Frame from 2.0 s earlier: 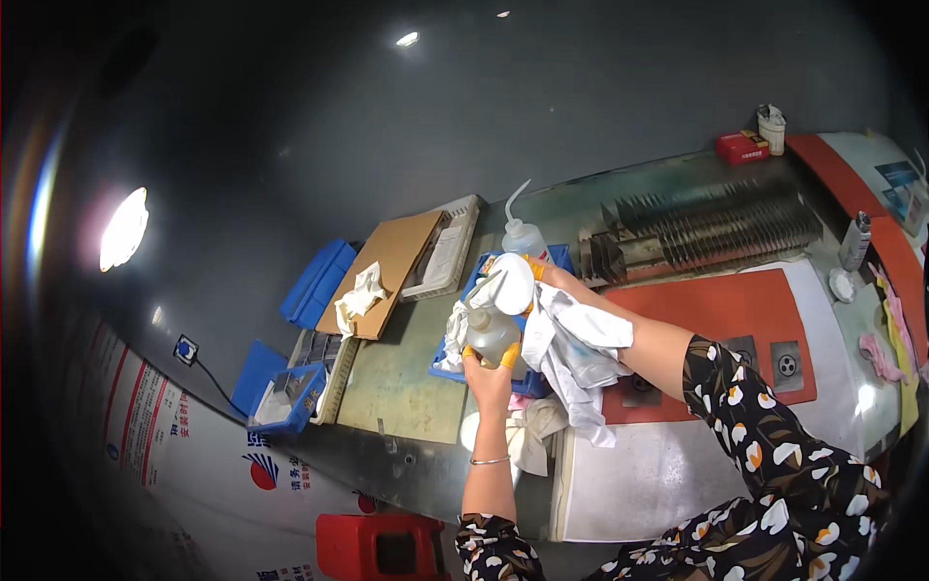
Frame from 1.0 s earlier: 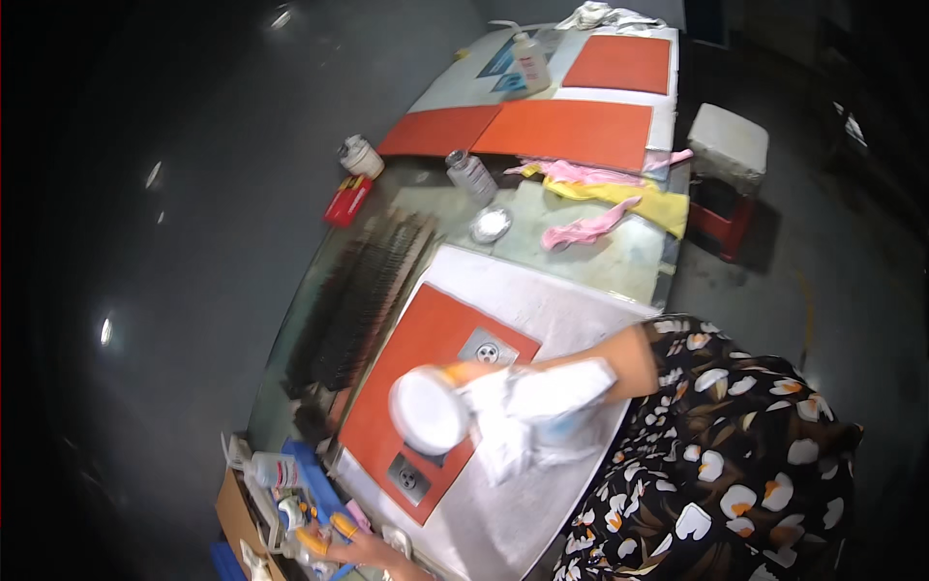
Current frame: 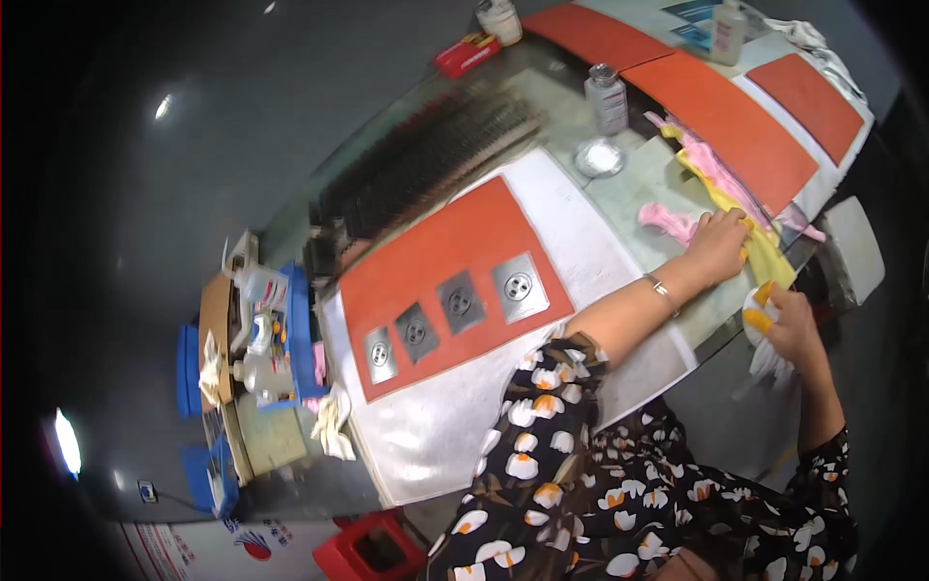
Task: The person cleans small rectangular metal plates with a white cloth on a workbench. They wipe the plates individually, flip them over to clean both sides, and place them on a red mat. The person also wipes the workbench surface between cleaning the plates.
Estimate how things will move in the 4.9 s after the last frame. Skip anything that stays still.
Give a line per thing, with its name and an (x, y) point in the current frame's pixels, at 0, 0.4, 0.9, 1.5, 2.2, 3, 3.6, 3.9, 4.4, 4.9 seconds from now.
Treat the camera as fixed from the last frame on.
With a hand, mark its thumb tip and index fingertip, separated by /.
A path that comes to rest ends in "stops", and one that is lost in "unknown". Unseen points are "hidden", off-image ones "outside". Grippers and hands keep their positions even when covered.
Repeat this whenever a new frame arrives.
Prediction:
white cloth wrapped over a round pad: (766, 341) (575, 322) (513, 322) (508, 413) (558, 378) (622, 328) (687, 378) (698, 376) stops
small rectangular metal plate: (518, 286) (518, 286) (518, 286) (518, 286) (518, 286) (518, 286) (519, 267) (547, 301) (568, 339) (568, 339)
small rectangular metal plate: (460, 302) (460, 302) (460, 302) (460, 302) (460, 302) (460, 302) (460, 302) (460, 302) (463, 281) (519, 369)
left hand: (739, 247)/(745, 226) (482, 396)/(469, 364) (453, 410)/(436, 375) (386, 416)/(367, 395) (395, 401)/(360, 374) (398, 401)/(362, 379) (536, 303)/(505, 230) (560, 315)/(547, 260) (491, 312)/(450, 250) (533, 402)/(501, 335)
right hand: (749, 315)/(761, 303) (511, 272)/(527, 256) (453, 290)/(466, 270) (440, 406)/(439, 375) unknown

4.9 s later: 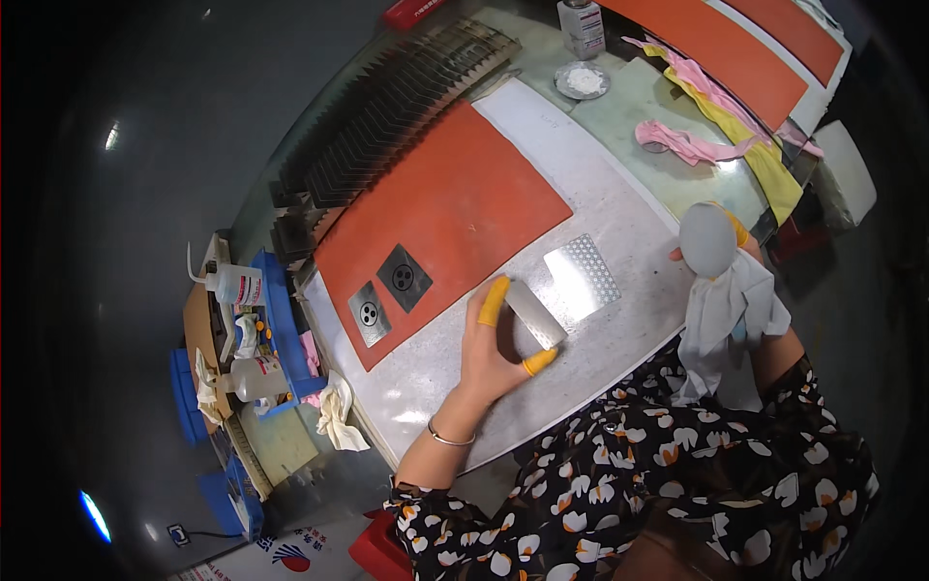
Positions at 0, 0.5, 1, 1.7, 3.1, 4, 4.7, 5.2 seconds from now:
white cloth wrapped over a round pad: (723, 293) (726, 290) (732, 284) (730, 286) (715, 282) (635, 295) (666, 337) (663, 336)
small rectangular metal plate: (404, 277) (418, 288) (429, 304) (482, 355) stops
small rectangular metal plate: (369, 314) (369, 314) (369, 314) (374, 322) (447, 401) stops
left hand: (555, 351)/(509, 279) (452, 306)/(404, 249) (462, 314)/(416, 266) (403, 339)/(359, 288) (614, 381)/(594, 344) (631, 369)/(597, 322) (576, 399)/(550, 364) (595, 373)/(566, 338)
right hand: (706, 243)/(699, 217) (708, 237)/(700, 217) (717, 225)/(710, 212) (723, 218)/(709, 207) (621, 269)/(622, 249) (557, 250)/(574, 234) (590, 310)/(605, 289) (606, 309)/(606, 288)

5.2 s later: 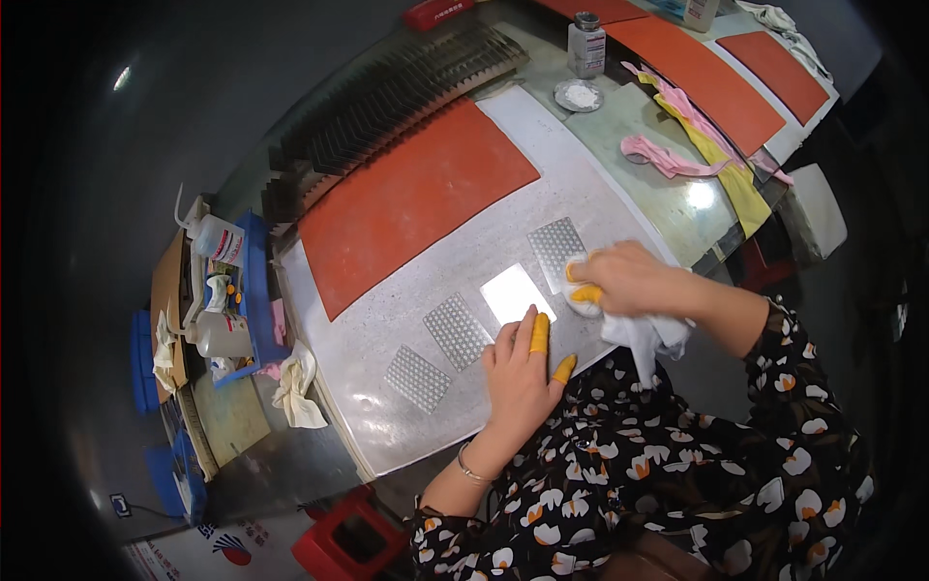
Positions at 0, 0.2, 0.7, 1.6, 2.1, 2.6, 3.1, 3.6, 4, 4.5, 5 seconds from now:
white cloth wrapped over a round pad: (634, 328) (611, 291) (626, 319) (577, 337) (604, 376) (527, 357) (539, 398) (488, 396) (558, 430) (695, 327) (690, 313)
small rectangular metal plate: (559, 251) (559, 251) (559, 251) (559, 251) (559, 251) (559, 251) (559, 251) (559, 251) (559, 251) (577, 260) (570, 253)
left hand: (566, 361)/(540, 323) (586, 347)/(561, 307) (572, 377)/(551, 335) (554, 383)/(528, 349) (500, 405)/(469, 378) (508, 404)/(477, 378) (455, 425)/(423, 406) (449, 429)/(428, 410) (450, 360)/(385, 318) (582, 288)/(564, 219) (574, 310)/(532, 227)
right hand: (581, 298)/(582, 280) (539, 240)/(546, 228) (555, 280)/(571, 267) (515, 299)/(518, 287) (541, 364)/(549, 346) (461, 324)/(464, 312) (465, 382)/(469, 363) (412, 372)/(415, 361) (498, 445)/(494, 431) (684, 250)/(688, 258) (680, 249)/(685, 256)

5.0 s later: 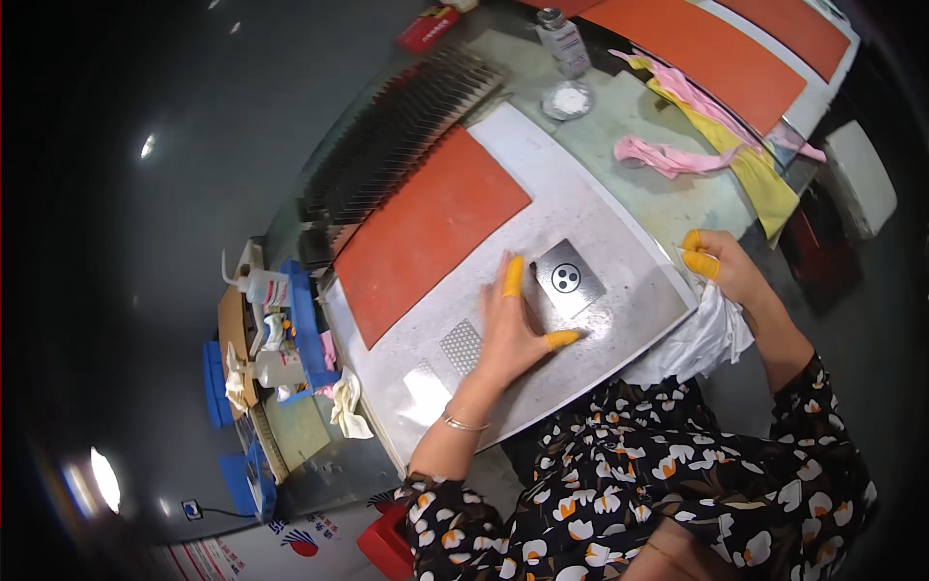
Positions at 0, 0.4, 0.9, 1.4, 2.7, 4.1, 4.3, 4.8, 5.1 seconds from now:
white cloth wrapped over a round pad: (697, 331) (699, 332) (701, 334) (701, 329) (644, 298) (590, 362) (601, 395) (527, 375) (550, 418)
left hand: (573, 334)/(522, 258) (541, 361)/(516, 288) (502, 388)/(447, 317) (486, 377)/(439, 318) (593, 390)/(573, 347) (554, 399)/(533, 374) (514, 418)/(492, 395) (506, 424)/(485, 404) (484, 435)/(465, 419)
right hand: (683, 261)/(690, 267) (682, 260)/(688, 266) (687, 264)/(692, 269) (691, 251)/(694, 259) (562, 261)/(578, 242) (518, 325)/(536, 306) (535, 373)/(551, 351) (454, 345)/(467, 329) (488, 398)/(501, 380)

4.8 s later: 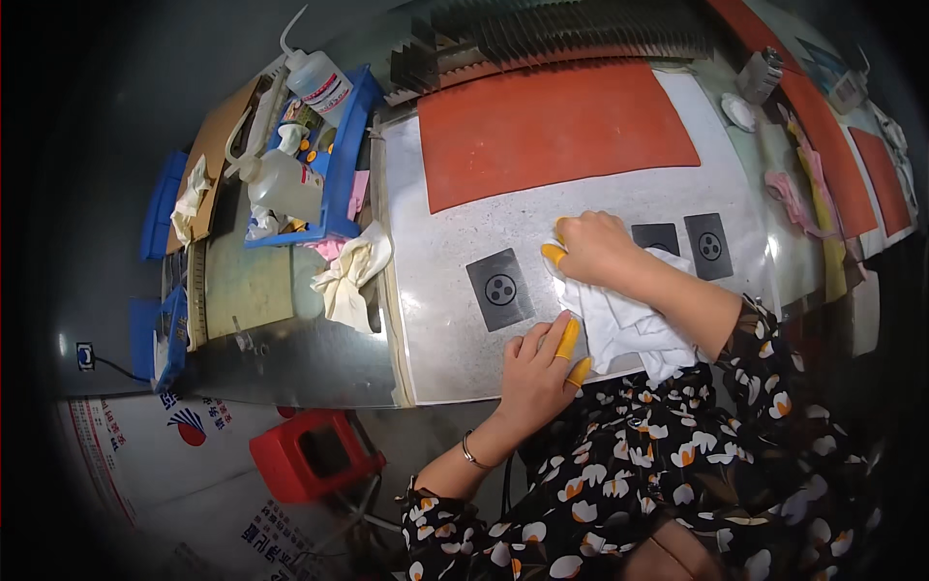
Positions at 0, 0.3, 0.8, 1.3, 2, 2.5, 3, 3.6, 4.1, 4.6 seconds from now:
white cloth wrapped over a round pad: (621, 320) (638, 373) (568, 323) (580, 388) (685, 386) (767, 336) (769, 335) (764, 328) (762, 336) (768, 338)
small rectangular metal plate: (578, 265) (578, 265) (578, 265) (578, 265) (578, 265) (578, 265) (578, 265) (574, 273) (444, 94) (457, 60)
small rectangular metal plate: (499, 289) (499, 289) (499, 289) (499, 289) (507, 298) (453, 133) (469, 59) hidden hidden hidden
left hand: (575, 366)/(569, 335) (550, 371)/(542, 345) (509, 374)/(498, 347) (489, 372)/(477, 351) (522, 336)/(483, 257) (466, 174)/(420, 95) (474, 87)/(462, 30) (578, 328)/(558, 232) (461, 126)/(434, 62) (458, 85)/(459, 31)
right hand: (552, 254)/(569, 244) (572, 329)/(589, 315) (479, 265)/(497, 254) (511, 350)/(528, 334) (653, 365)/(659, 352) (776, 274)/(776, 281) (781, 276)/(777, 287) (779, 264)/(774, 270) (778, 271)/(776, 280) (777, 279)/(775, 285)

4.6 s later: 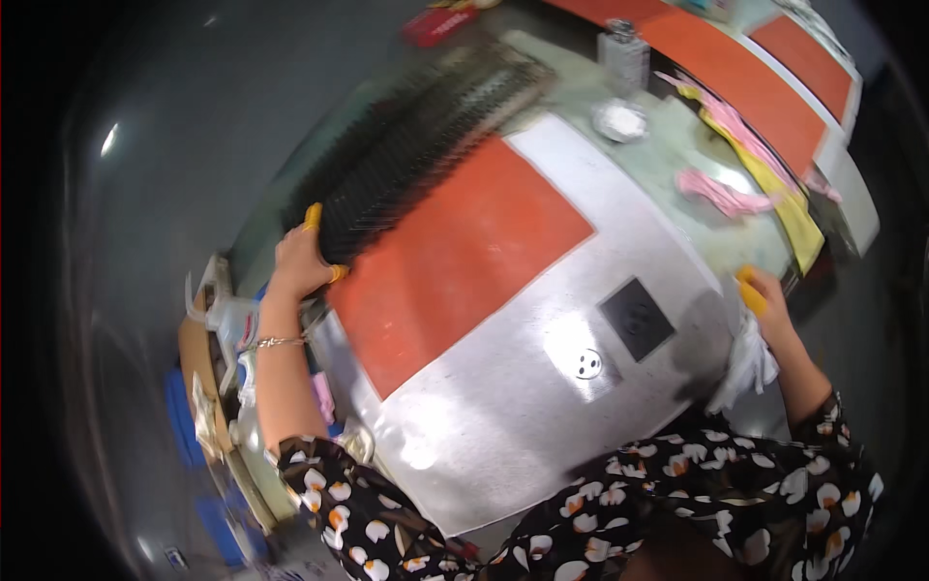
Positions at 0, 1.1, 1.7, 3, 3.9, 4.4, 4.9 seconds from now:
white cloth wrapped over a round pad: (745, 356) (705, 348) (698, 371) (745, 337) (737, 352) (733, 350) (743, 339)
small rectangular metal plate: (637, 318) (637, 318) (637, 318) (637, 318) (637, 318) (640, 323) (312, 295)
small rectangular metal plate: (586, 363) (586, 363) (586, 363) (319, 250) hidden hidden hidden
left hand: (345, 267)/(319, 209) (658, 420)/(637, 379) (660, 425)/(642, 386) (329, 277)/(297, 243) (618, 377)/(572, 301) (647, 355)/(608, 287) (335, 316)/(289, 279)
right hand: (736, 289)/(736, 293) (642, 318)/(652, 300) (628, 338)/(635, 322) (740, 271)/(743, 276) (725, 288)/(726, 293) (724, 284)/(725, 285) (740, 272)/(739, 275)

